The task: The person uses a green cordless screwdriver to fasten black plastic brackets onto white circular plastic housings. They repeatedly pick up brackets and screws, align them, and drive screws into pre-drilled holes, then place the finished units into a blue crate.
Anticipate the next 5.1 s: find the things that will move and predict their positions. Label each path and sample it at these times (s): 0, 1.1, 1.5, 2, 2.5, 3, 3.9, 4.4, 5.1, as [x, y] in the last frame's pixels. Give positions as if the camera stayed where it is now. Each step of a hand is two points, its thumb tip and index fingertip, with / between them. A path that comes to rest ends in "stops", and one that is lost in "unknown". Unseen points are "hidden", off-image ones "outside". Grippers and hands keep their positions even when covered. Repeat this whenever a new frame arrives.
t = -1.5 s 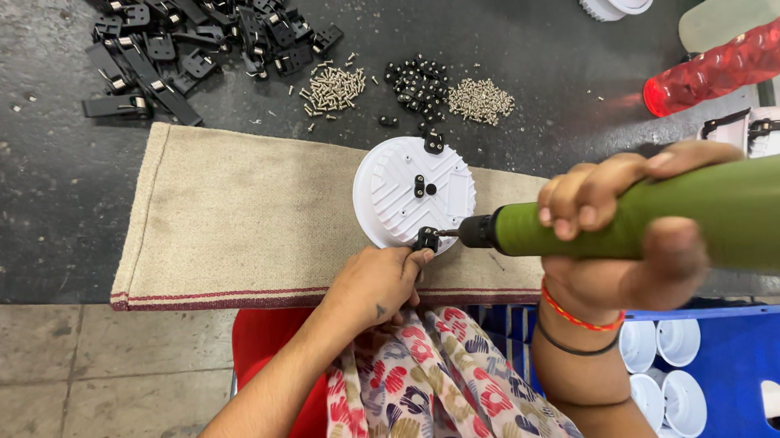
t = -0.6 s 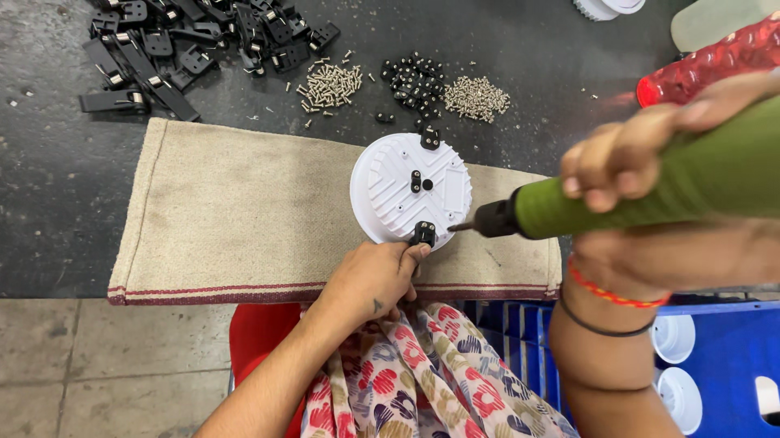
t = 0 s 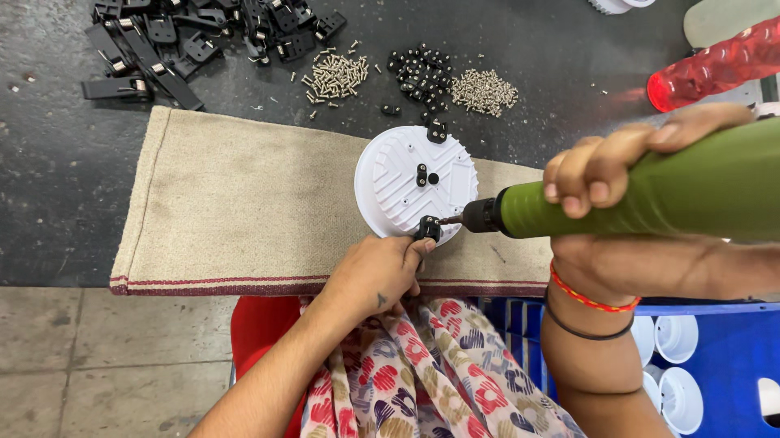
green electric screwdriver: [634, 195] [633, 183] [626, 187] [625, 195] [660, 173] outside stops
white round plastic housing with brackets: [416, 186] [413, 192] [414, 188] [414, 188] [423, 197] [513, 240] [746, 209] [723, 211] [723, 211]
left hand: [429, 242]/[414, 276] [425, 242]/[410, 283] [427, 240]/[409, 287] [428, 240]/[415, 285] [431, 244]/[416, 280] [473, 304]/[466, 323] [400, 315]/[399, 314] [367, 342]/[365, 341] outside
right hand: outside/[657, 178] outside/[635, 165] outside/[633, 172] outside/[590, 179] outside/[685, 159] [551, 255]/[512, 222] [669, 211]/[685, 221] [541, 195]/[538, 197] [499, 216]/[501, 216]

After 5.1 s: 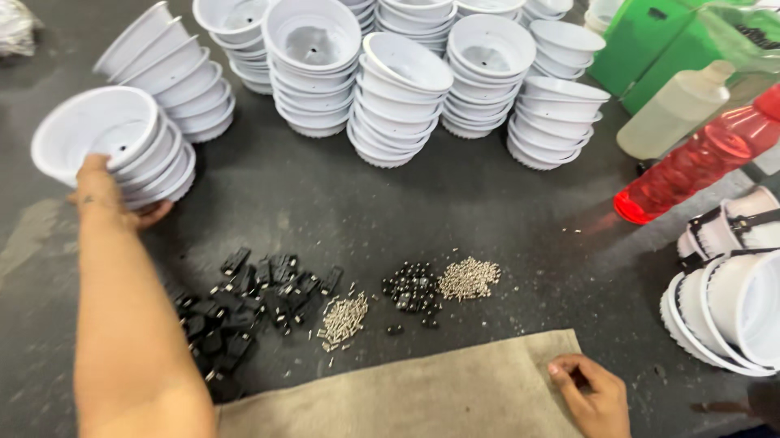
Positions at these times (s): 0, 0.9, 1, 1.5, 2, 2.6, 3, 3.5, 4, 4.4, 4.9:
green electric screwdriver: [717, 192] [717, 192] [717, 192] [717, 192] [717, 192] outside [685, 363] [622, 383] [583, 395] [566, 402] [624, 396]
stack of white plastic housings: [122, 152] [330, 177] [339, 178] [347, 177] [354, 219] stops
white round plastic housing: [95, 131] [324, 167] [334, 167] [338, 165] [343, 341] outside [438, 421] [445, 423] stops
small black plastic clamp: [394, 330] [394, 330] [394, 330] [394, 330] [394, 330] [394, 330] [394, 330] [394, 330] [402, 332] [395, 320] [413, 342]
left hand: [110, 157]/[87, 183] [314, 211]/[294, 184] [318, 211]/[293, 188] [386, 198]/[371, 181] [269, 371]/[298, 324] outside outside/[438, 408] [393, 346]/[386, 325] [395, 334]/[396, 326] [394, 323]/[393, 313] [414, 343]/[411, 332]
right hand: [552, 365]/[556, 362] [550, 356]/[551, 354] [549, 352]/[550, 351] [543, 348]/[542, 347] [638, 347]/[614, 340] outside [629, 356]/[643, 323] [532, 374]/[552, 354] [497, 384]/[523, 359] [497, 391]/[522, 370] [528, 394]/[551, 367]

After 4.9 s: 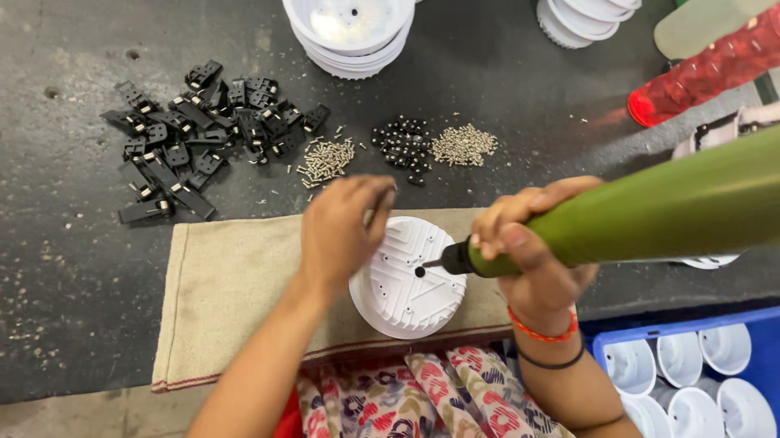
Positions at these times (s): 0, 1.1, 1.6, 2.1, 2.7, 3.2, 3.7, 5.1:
green electric screwdriver: [622, 217] [615, 205] [591, 212] [585, 215] [558, 209] [555, 184] [640, 191] [574, 263]
white round plastic housing: [408, 277] [408, 280] [408, 281] [408, 279] [407, 277] [405, 278] [415, 267] [389, 257]
small black plastic clamp: [392, 192] [416, 259] [415, 261] [412, 259] [412, 259] [412, 259] [424, 243] [418, 247]
left hand: [393, 193]/[391, 183] [408, 276]/[410, 262] [408, 279]/[410, 265] [385, 265]/[374, 234] [384, 262]/[375, 234] [383, 262]/[376, 231] [407, 231]/[403, 195] [429, 300]/[422, 209]
right hand: [515, 226]/[543, 206] [501, 207]/[532, 194] [484, 213]/[514, 199] [503, 214]/[529, 199] [492, 209]/[517, 194] [477, 207]/[500, 187] [595, 183]/[612, 164] [510, 261]/[534, 242]

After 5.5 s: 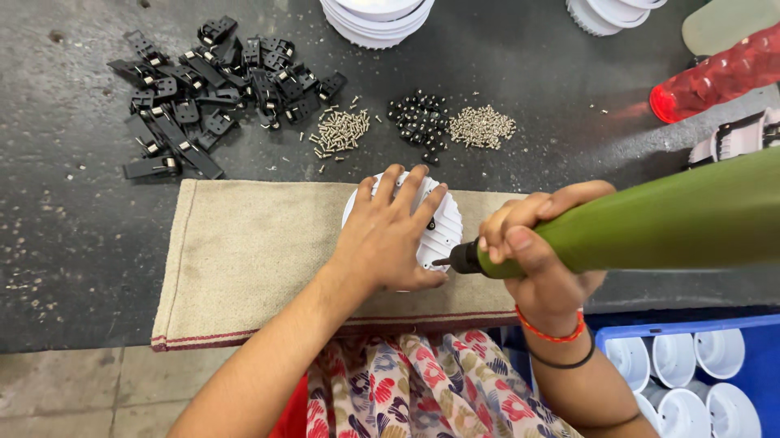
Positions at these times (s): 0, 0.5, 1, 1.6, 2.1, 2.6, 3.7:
green electric screwdriver: [628, 227] [629, 241] [652, 234] [700, 251] [673, 227] [635, 208] [619, 186]
white round plastic housing: [403, 231] [405, 235] [413, 249] [422, 251] [425, 232] [417, 228] [411, 230]
black plastic spring bracket: hidden hidden hidden [292, 124] [431, 251] [425, 244] [424, 242]
left hand: [438, 276]/[440, 185] [438, 279]/[441, 187] [435, 280]/[435, 193] [306, 134]/[289, 109] [434, 264]/[426, 231] [422, 260]/[416, 230] [422, 259]/[416, 228]
right hand: [524, 229]/[554, 213] [503, 243]/[541, 220] [592, 233]/[612, 216] [640, 255]/[645, 236] [594, 226]/[611, 200] [550, 209]/[572, 190] [528, 183]/[557, 170]

